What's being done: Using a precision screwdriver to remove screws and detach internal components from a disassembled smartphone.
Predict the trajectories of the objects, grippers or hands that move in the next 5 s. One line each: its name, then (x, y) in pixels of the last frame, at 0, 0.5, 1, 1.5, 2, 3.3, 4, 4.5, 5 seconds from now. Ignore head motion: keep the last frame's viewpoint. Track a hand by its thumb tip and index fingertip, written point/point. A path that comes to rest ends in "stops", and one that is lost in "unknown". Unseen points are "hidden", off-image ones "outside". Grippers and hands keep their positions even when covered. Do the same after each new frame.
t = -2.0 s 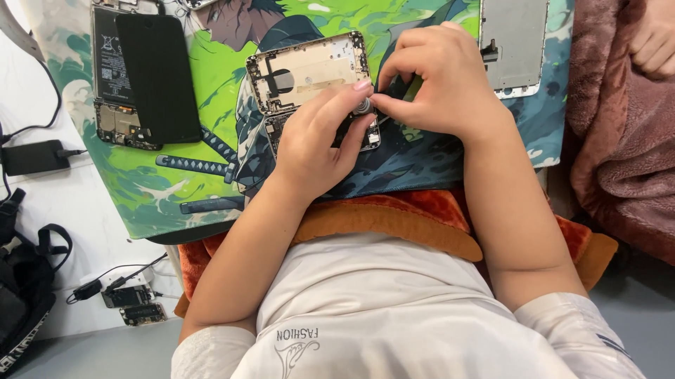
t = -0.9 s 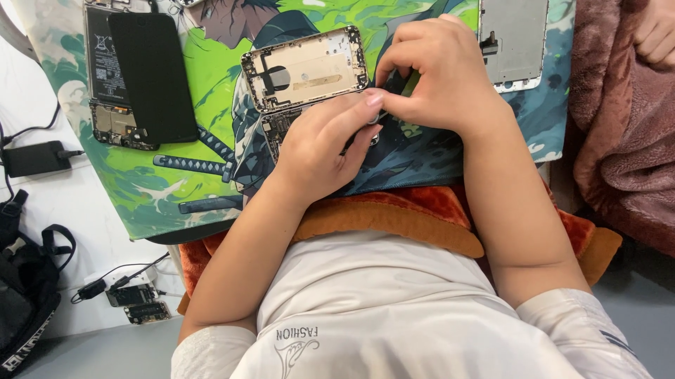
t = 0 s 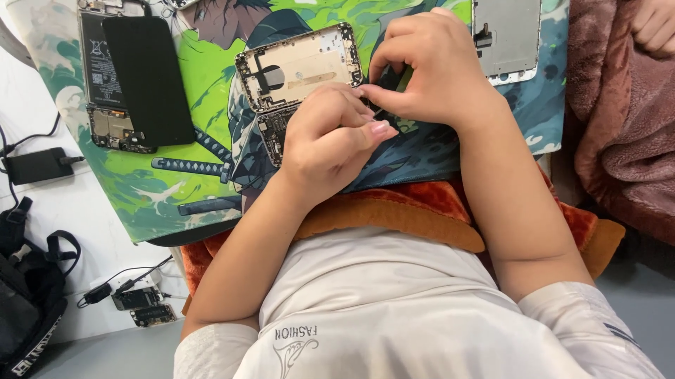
silver precision screwdriver: (349, 106) (339, 103) (359, 110) (361, 109) (361, 111) (360, 106) (370, 113) (377, 119) (325, 95)
left hand: (387, 127)/(382, 132) (349, 114)/(329, 86) (367, 120)/(360, 92) (369, 120)/(361, 90) (369, 121)/(362, 92) (362, 112)/(357, 88) (386, 122)/(374, 124) (386, 125)/(405, 115) (371, 126)/(382, 137)

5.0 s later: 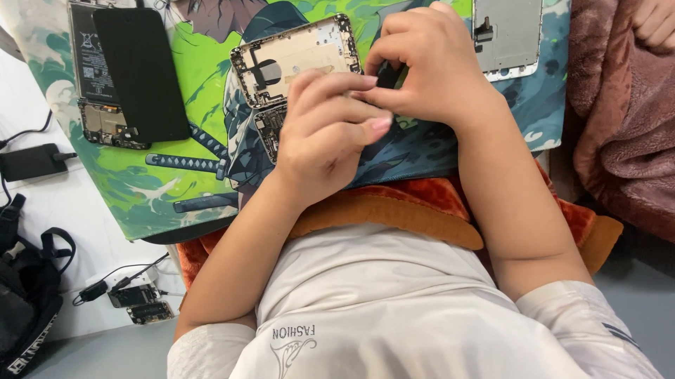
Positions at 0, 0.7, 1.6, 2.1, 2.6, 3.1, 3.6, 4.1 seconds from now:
silver precision screwdriver: (323, 90) (240, 52) (274, 52) (282, 56) (285, 61) (286, 61) (290, 70) (338, 97)
left hand: (370, 122)/(381, 133) (259, 62)/(201, 31) (297, 64)/(246, 28) (305, 67)/(240, 29) (311, 75)/(246, 41) (310, 75)/(246, 40) (314, 83)/(257, 47) (348, 109)/(332, 79)
right hand: (353, 82)/(373, 78) (349, 95)/(373, 81) (340, 70)/(342, 70) (332, 81)/(337, 74) (333, 81)/(339, 73) (334, 80)/(338, 74) (352, 68)/(355, 63) (349, 91)/(371, 80)

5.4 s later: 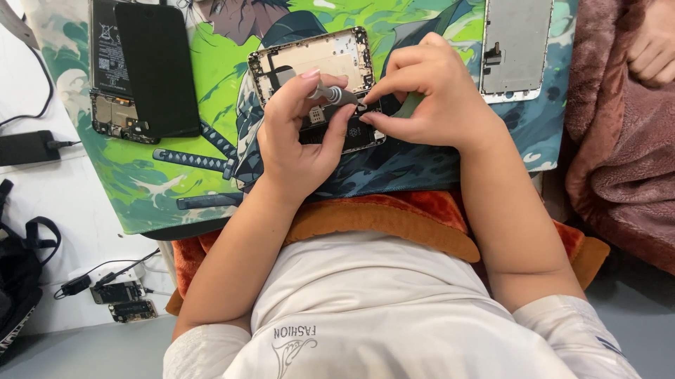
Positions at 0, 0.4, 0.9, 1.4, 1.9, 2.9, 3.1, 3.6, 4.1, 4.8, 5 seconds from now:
silver precision screwdriver: (334, 95) (335, 94) (335, 94) (333, 93) (332, 93) (332, 94) (333, 93) (350, 108) (361, 110) stops
left hand: (347, 109)/(316, 80) (349, 108)/(316, 79) (350, 109)/(318, 78) (348, 107)/(313, 77) (347, 108)/(311, 78) (347, 108)/(311, 79) (347, 108)/(311, 78) (362, 121)/(346, 97) (368, 121)/(362, 94) (393, 133)/(387, 130) (381, 123)/(388, 136)
right hand: (362, 116)/(369, 106) (360, 109)/(368, 109) (360, 109)/(368, 109) (360, 108)/(368, 108) (360, 107)/(368, 109) (357, 109)/(367, 109) (358, 109)/(368, 109) (372, 96)/(383, 91) (368, 97)/(383, 95) (376, 94)/(383, 96) (370, 94)/(381, 95)

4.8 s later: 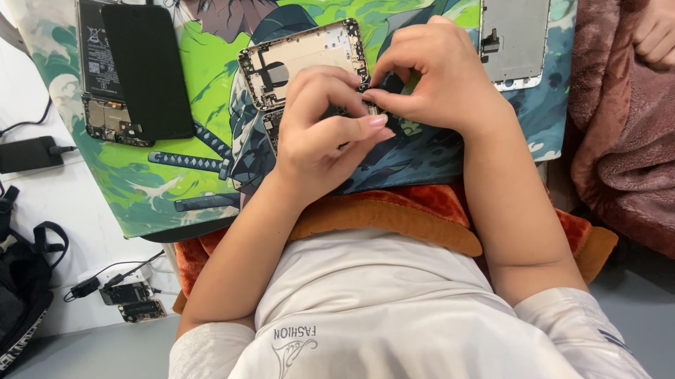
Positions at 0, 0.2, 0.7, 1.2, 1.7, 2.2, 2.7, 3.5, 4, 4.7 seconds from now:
silver precision screwdriver: (352, 102) (351, 101) (351, 99) (325, 72) (327, 71) (322, 69) (318, 64) stops
left hand: (386, 128)/(379, 124) (373, 117)/(380, 131) (354, 110)/(348, 84) (293, 83)/(274, 61) (292, 83)/(270, 63) (288, 80)/(268, 61) (286, 78)/(264, 59) (289, 79)/(269, 63) (295, 82)/(275, 65) (289, 80)/(271, 64)
right hand: (371, 87)/(378, 90) (364, 88)/(376, 88) (367, 92)/(373, 91) (365, 75)/(379, 66) (389, 48)/(376, 75) (380, 55)/(381, 74) (376, 55)/(378, 53) (396, 37)/(382, 65) (396, 37)/(382, 64) (384, 56)/(382, 43)

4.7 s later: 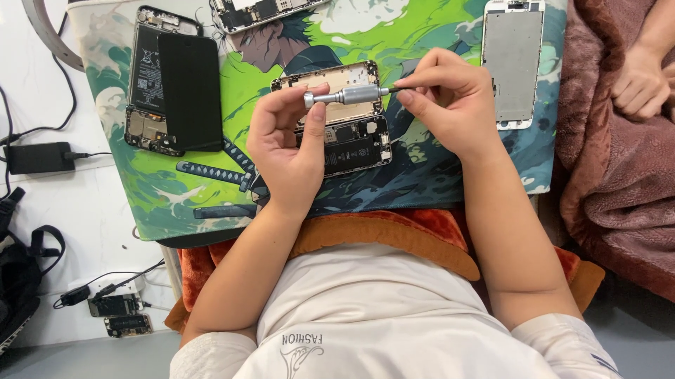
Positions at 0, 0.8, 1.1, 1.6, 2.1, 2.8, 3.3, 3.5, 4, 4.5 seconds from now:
silver precision screwdriver: (351, 95) (357, 99) (354, 99) (354, 99) (351, 96) (344, 101) (307, 100) (303, 112) (319, 114) (320, 117)
left hand: (321, 107)/(307, 92) (325, 107)/(312, 93) (323, 107)/(310, 93) (323, 107)/(310, 93) (321, 106)/(307, 92) (316, 107)/(304, 91) (322, 111)/(283, 81) (315, 121)/(291, 95) (327, 121)/(313, 95) (326, 124)/(317, 102)
right hand: (399, 92)/(399, 82) (406, 81)/(396, 103) (396, 84)/(395, 102) (409, 76)/(401, 112) (397, 85)/(398, 96) (386, 100)/(386, 107) (365, 134)/(362, 97) (358, 176)/(351, 105) (351, 169)/(357, 118) (350, 170)/(357, 118)

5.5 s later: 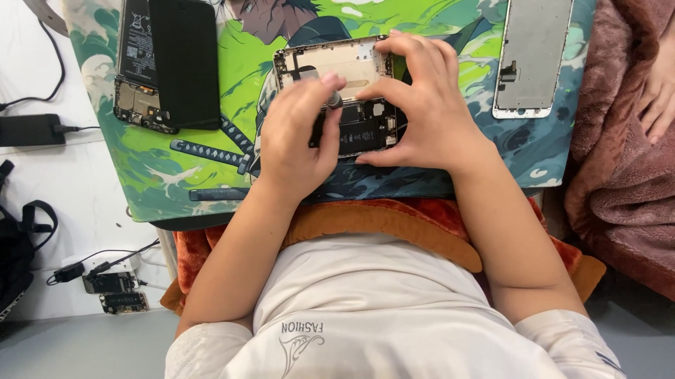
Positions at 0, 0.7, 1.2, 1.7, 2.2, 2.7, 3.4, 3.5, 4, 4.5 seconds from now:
silver precision screwdriver: (333, 99) (311, 94) (340, 95) (353, 96) (348, 94) (343, 91) (349, 94) (350, 95) (334, 95) (346, 97)
left hand: (332, 106)/(334, 81) (320, 106)/(286, 78) (348, 105)/(334, 79) (354, 105)/(355, 81) (340, 120)/(384, 105) (350, 101)/(336, 72) (352, 101)/(346, 74) (353, 104)/(348, 76) (345, 110)/(314, 84) (354, 108)/(337, 82)
right hand: (353, 158)/(363, 97) (386, 80)/(385, 86) (379, 89)/(386, 89) (376, 96)/(385, 96) (382, 95)/(385, 95) (376, 93)/(386, 94) (371, 103)/(377, 99) (371, 104)/(377, 100) (374, 97)/(380, 101) (387, 85)/(388, 85)

